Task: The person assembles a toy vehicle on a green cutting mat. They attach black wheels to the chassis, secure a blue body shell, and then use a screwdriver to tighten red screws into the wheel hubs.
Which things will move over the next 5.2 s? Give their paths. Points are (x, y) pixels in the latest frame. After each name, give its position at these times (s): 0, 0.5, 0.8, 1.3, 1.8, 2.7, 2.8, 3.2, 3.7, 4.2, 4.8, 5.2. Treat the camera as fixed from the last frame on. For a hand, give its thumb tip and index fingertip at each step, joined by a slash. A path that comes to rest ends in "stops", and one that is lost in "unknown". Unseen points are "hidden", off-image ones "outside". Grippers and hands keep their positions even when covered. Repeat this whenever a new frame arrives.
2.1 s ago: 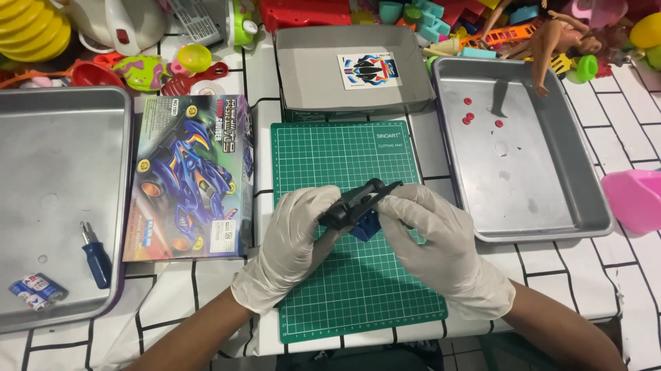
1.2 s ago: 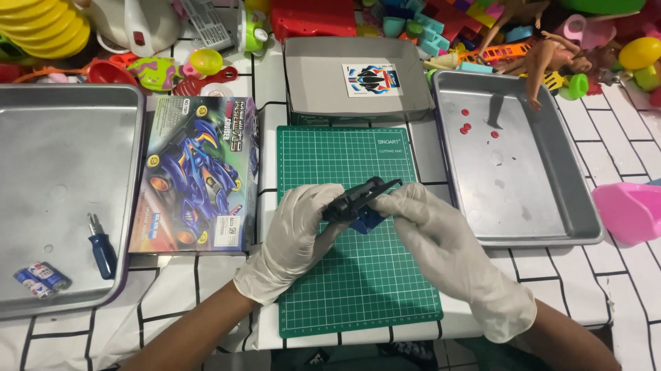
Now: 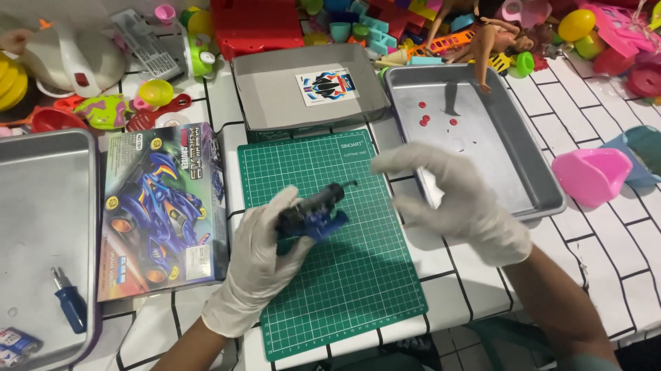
blue and black toy car: (313, 214) (310, 255) (311, 249) (316, 244) (319, 248) (320, 249) (321, 248) (322, 243) (318, 235) (315, 224) stops
small red roller: (453, 122) (454, 120) (462, 108) (377, 209) (359, 214) (358, 212) (358, 211) (360, 199) stops
small red roller: (427, 117) (427, 117) (427, 117) (427, 117) (427, 117) (427, 117) (427, 117) (427, 117) (435, 113) (372, 237) (365, 242) (366, 243)
left hand: (312, 229)/(290, 190) (314, 261)/(304, 242) (321, 274)/(298, 191) (340, 288)/(331, 204) (335, 285)/(321, 217) (336, 278)/(321, 219) (335, 277)/(321, 218) (345, 287)/(313, 220) (327, 265)/(313, 208) (332, 246)/(306, 202) (330, 245)/(309, 203) (340, 241)/(329, 213)
right hand: (382, 202)/(375, 159) (459, 124)/(450, 116) (468, 108)/(457, 101) (378, 217)/(367, 202) (359, 229)/(353, 214) (361, 226)/(350, 206) (360, 226)/(352, 204) (449, 125)/(438, 111) (443, 109)/(434, 111) (376, 246)/(369, 227) (365, 254)/(360, 234) (436, 174)/(430, 164)

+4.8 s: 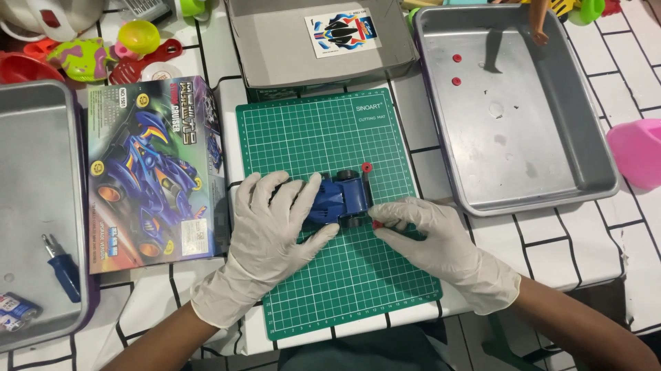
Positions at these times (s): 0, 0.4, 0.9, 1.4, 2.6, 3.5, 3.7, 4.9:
blue and black toy car: (324, 201) (326, 202) (342, 223) (339, 241) (340, 237) (326, 236) stops
small red roller: (367, 167) (367, 167) (387, 265) (381, 288) (381, 288) (260, 272) (259, 272) hidden
small red roller: (377, 224) (378, 226) (328, 288) (319, 304) (319, 304) hidden hidden hidden
small red roller: (456, 81) (456, 81) (455, 79) (361, 174) (354, 177) (375, 266) stops
small red roller: (456, 58) (456, 58) (456, 58) (456, 58) (456, 58) (397, 177) (372, 203) (372, 203)
left hand: (338, 225)/(315, 177) (349, 221)/(337, 189) (320, 243)/(354, 234) (294, 225)/(342, 222) (345, 255)/(306, 188) (310, 260)/(335, 223) (309, 260)/(333, 226) (315, 261)/(324, 228)
right hand: (376, 235)/(372, 215) (468, 148)/(462, 136) (459, 84)/(454, 75) (363, 182)/(357, 163) (424, 143)/(418, 126) (400, 183)/(389, 162) (377, 213)/(361, 190) (514, 111)/(497, 101)

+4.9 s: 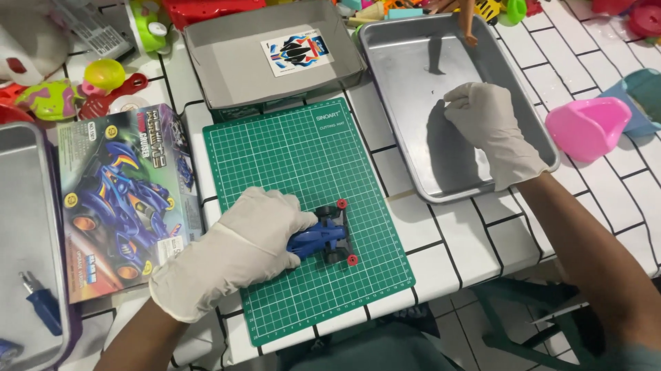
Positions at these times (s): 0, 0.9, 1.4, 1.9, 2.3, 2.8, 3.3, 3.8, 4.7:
left hand: (294, 265)/(300, 234) (295, 259)/(300, 234) (299, 263)/(298, 233) (300, 261)/(297, 235) (312, 259)/(301, 226) (303, 260)/(301, 236) (312, 261)/(301, 231) (302, 260)/(293, 237) (300, 262)/(293, 238)
right hand: (460, 108)/(445, 101) (344, 202)/(336, 186) (345, 205)/(334, 196) (348, 204)/(335, 197) (346, 205)/(330, 200) (341, 204)/(325, 191) (343, 204)/(326, 189) (344, 206)/(328, 188) (353, 205)/(328, 192)

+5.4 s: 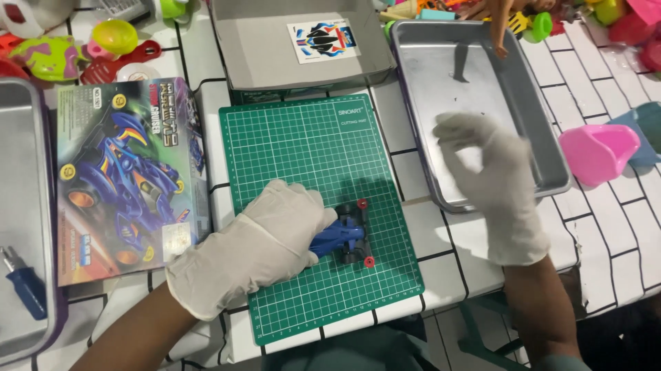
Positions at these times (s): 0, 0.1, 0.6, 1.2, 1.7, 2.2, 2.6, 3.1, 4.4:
blue and black toy car: (330, 237) (333, 230) (331, 210) stops
small red roller: (369, 262) (373, 253) (375, 222) stops
small red roller: (362, 204) (363, 196) (354, 172) (350, 168) stops
left hand: (313, 259)/(313, 233) (320, 258)/(307, 228) (326, 240)/(305, 206) (325, 233)/(302, 208) (324, 233)/(303, 209) (324, 234)/(302, 211) stops
right hand: (440, 150)/(432, 126) (509, 110)/(496, 100) (489, 117)/(485, 96) (389, 219)/(367, 185) (388, 221)/(368, 189) (385, 221)/(363, 192) (387, 221)/(362, 193) (383, 222)/(359, 198) (382, 219)/(363, 207)

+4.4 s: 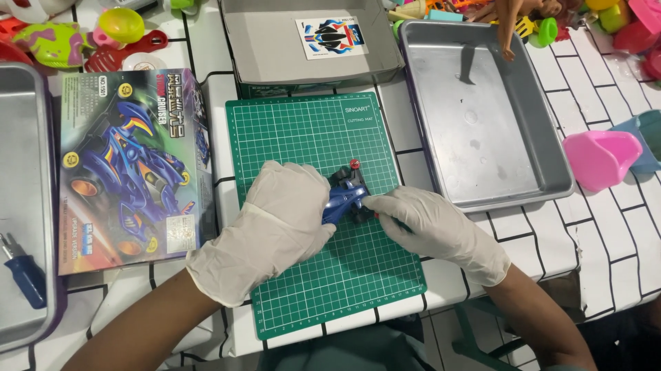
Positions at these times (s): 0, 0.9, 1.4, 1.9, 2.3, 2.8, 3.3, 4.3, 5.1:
blue and black toy car: (338, 203) (339, 202) (339, 202) (340, 202) (339, 204) (333, 234) (337, 233) (330, 273) (325, 274)
small red roller: hidden hidden hidden hidden hidden (314, 161) (326, 157) (347, 194) (347, 194)
small red roller: (377, 215) (377, 215) (377, 215) (377, 215) (377, 215) (327, 278) (326, 281) hidden (288, 320)
small red roller: (354, 164) (354, 164) (354, 164) (354, 164) (354, 164) (372, 249) (376, 250) (353, 307) (353, 307)
left hand: (328, 229)/(305, 209) (330, 229)/(303, 212) (332, 229)/(304, 209) (332, 228)/(305, 208) (326, 231)/(306, 208) (320, 220)/(319, 223) (354, 228)/(310, 178) (343, 258)/(320, 216) (336, 275)/(319, 205)
right hand: (385, 216)/(367, 204) (382, 218)/(367, 195) (385, 220)/(366, 188) (384, 218)/(365, 193) (419, 180)/(419, 148) (479, 99)/(468, 94) (493, 95)/(478, 89) (366, 186)/(375, 180) (355, 194)/(354, 179)

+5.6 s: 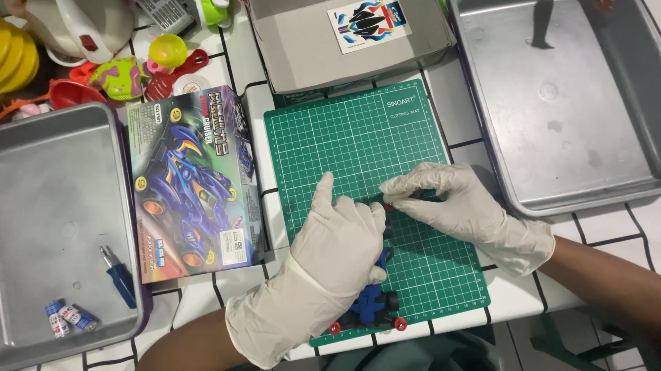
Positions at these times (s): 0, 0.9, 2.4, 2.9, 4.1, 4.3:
right hand: (391, 205)/(387, 189) (387, 207)/(381, 199) (391, 206)/(378, 198) (391, 205)/(376, 196) (393, 207)/(374, 194) (413, 185)/(398, 157)

